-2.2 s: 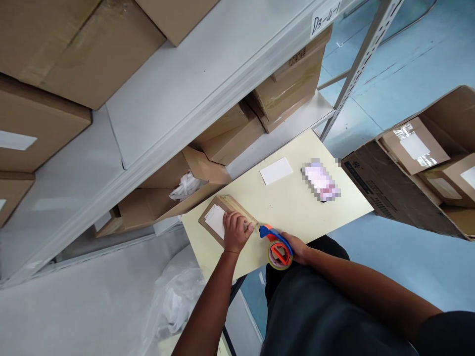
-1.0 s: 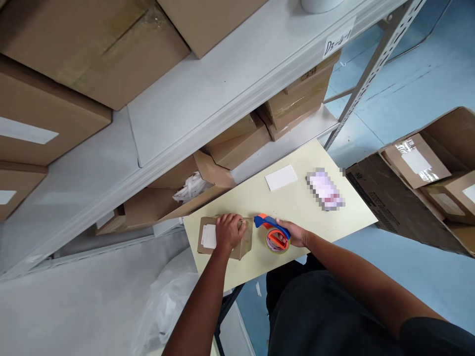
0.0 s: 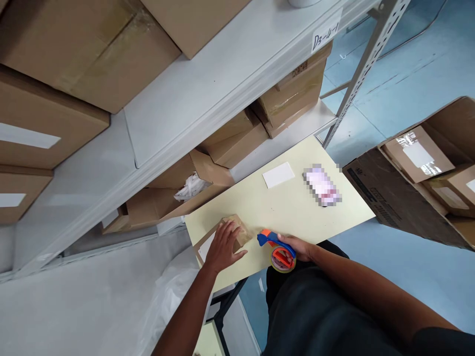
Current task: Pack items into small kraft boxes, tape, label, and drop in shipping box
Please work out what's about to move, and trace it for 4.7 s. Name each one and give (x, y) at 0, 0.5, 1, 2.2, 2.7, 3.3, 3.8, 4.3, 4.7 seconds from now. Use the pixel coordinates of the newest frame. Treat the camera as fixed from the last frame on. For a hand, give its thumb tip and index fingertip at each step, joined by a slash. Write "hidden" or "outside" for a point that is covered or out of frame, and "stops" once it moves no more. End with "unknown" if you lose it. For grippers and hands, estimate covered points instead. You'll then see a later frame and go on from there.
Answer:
small kraft box: (221, 242) (224, 242) (229, 243) (222, 231) (219, 230) (222, 228) (224, 233) (224, 229) (224, 227)
blue and orange tape dispenser: (279, 250) (274, 246) (270, 234) (271, 238) (276, 237) (281, 255) (283, 258) (274, 239) (264, 272)
left hand: (242, 246)/(240, 226) (244, 231)/(241, 217) (244, 222)/(236, 218) (244, 237)/(242, 218) (241, 222)/(239, 217) (228, 206)/(224, 205) (247, 239)/(250, 223) (248, 220)/(246, 217) (248, 217)/(244, 217)
right hand: (276, 234)/(273, 247) (269, 231)/(266, 241) (269, 218)/(264, 229) (271, 226)/(266, 237) (275, 221)/(270, 231) (278, 240)/(274, 250) (279, 240)/(275, 250) (265, 226)/(267, 234) (249, 260)/(260, 254)

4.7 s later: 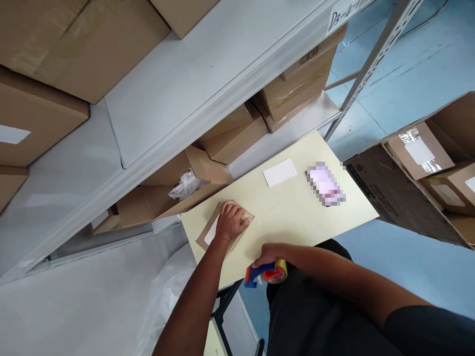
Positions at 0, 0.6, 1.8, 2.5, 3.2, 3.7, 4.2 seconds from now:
small kraft box: (224, 227) (220, 232) (227, 225) (242, 220) (240, 229) (241, 226) (249, 231)
blue and orange tape dispenser: (266, 273) (277, 211) (152, 71) stops
left hand: (249, 217)/(245, 216) (245, 216)/(248, 215) (209, 252)/(206, 247) (244, 254)/(226, 244) (213, 251)/(217, 239) (218, 256)/(216, 239) (221, 259)/(219, 243)
right hand: (251, 260)/(262, 255) (284, 213)/(291, 215) (237, 234)/(236, 224) (264, 220)/(254, 208) (258, 238)/(250, 225) (255, 211)/(257, 206) (261, 224)/(262, 214)

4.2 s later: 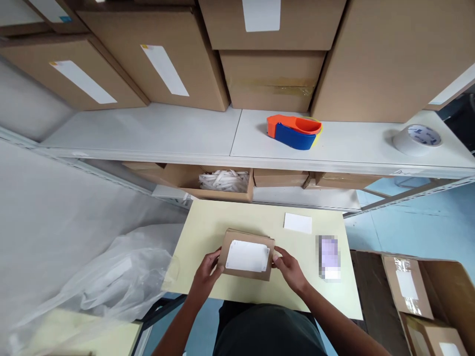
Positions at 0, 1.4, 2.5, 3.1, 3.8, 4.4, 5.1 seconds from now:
small kraft box: (247, 255) (241, 245) stops
white adhesive label: (298, 223) (298, 223) hidden (294, 223) (277, 219) (277, 222) (267, 222)
left hand: (222, 263)/(222, 248) (213, 256)/(217, 247) unknown
right hand: (274, 256)/(272, 248) (274, 249)/(269, 248) (302, 244)/(306, 234) (305, 228)/(306, 216) (295, 229)/(290, 215) (291, 226)/(290, 214) (291, 228)/(289, 215)

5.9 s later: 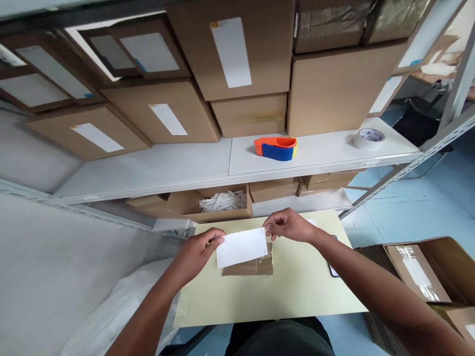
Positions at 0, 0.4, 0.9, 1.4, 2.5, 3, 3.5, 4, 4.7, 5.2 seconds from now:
white adhesive label: (242, 247) (208, 255) (192, 252) (170, 290) (138, 320) (189, 275) (242, 290) (245, 268) (245, 262) (246, 262)
white label backing paper: hidden hidden hidden (184, 267) (196, 212) hidden hidden hidden hidden hidden
left hand: (223, 237)/(225, 241) (187, 247)/(192, 241) (174, 275)/(187, 271) (158, 289)/(171, 282) (114, 336)/(132, 334) (191, 297)/(201, 298) (223, 286)/(224, 267) (231, 268)/(234, 264) (232, 263)/(235, 256) (232, 265)/(235, 256)
right hand: (266, 230)/(265, 232) (226, 248)/(231, 248) (177, 276)/(184, 278) (167, 291)/(178, 292) (193, 220)/(196, 218) (185, 325)/(198, 299) (250, 297)/(256, 295) (256, 268)/(260, 262) (254, 263)/(257, 255) (255, 268)/(260, 253)

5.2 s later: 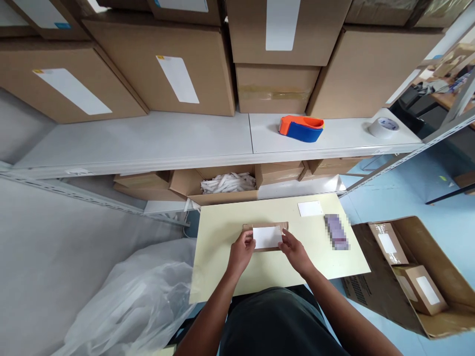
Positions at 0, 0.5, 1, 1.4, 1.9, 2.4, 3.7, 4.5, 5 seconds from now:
small kraft box: (265, 236) (265, 236) (265, 236) (265, 236) (265, 236) (265, 236) (363, 241) (431, 297) (434, 291)
white adhesive label: (267, 237) (265, 236) (263, 233) (263, 235) (261, 235) (263, 233) (327, 238) (407, 291) (419, 288)
left hand: (254, 240)/(254, 233) (253, 246)/(253, 230) (266, 258)/(270, 237) (265, 258)/(270, 239) (255, 253)/(259, 231) (257, 250)/(263, 231) (403, 249)/(372, 223) (470, 292)/(459, 273) (469, 284)/(455, 267)
right hand: (279, 242)/(279, 229) (271, 258)/(265, 242) (276, 261)/(271, 240) (279, 260)/(275, 239) (278, 252)/(277, 231) (277, 250)/(274, 229) (427, 283)/(456, 270) outside outside

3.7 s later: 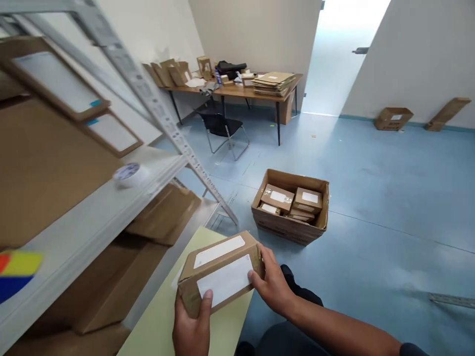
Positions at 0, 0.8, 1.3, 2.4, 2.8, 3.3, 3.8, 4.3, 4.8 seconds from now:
small kraft box: (221, 273) (309, 213) (311, 202) (303, 209) stops
white adhesive label: (225, 281) (306, 218) (309, 205) (303, 208) stops
left hand: (206, 287)/(188, 278) (301, 204)/(293, 196) (302, 194)/(295, 189) (277, 264)/(275, 262) (248, 302)/(248, 296) outside outside outside outside
right hand: (254, 273)/(255, 239) (330, 205)/(332, 198) (331, 195)/(334, 191) (299, 237)/(295, 238) (271, 250)/(267, 250) (236, 302)/(233, 294) outside/(212, 326) (224, 345)/(214, 326) (219, 344)/(212, 328)

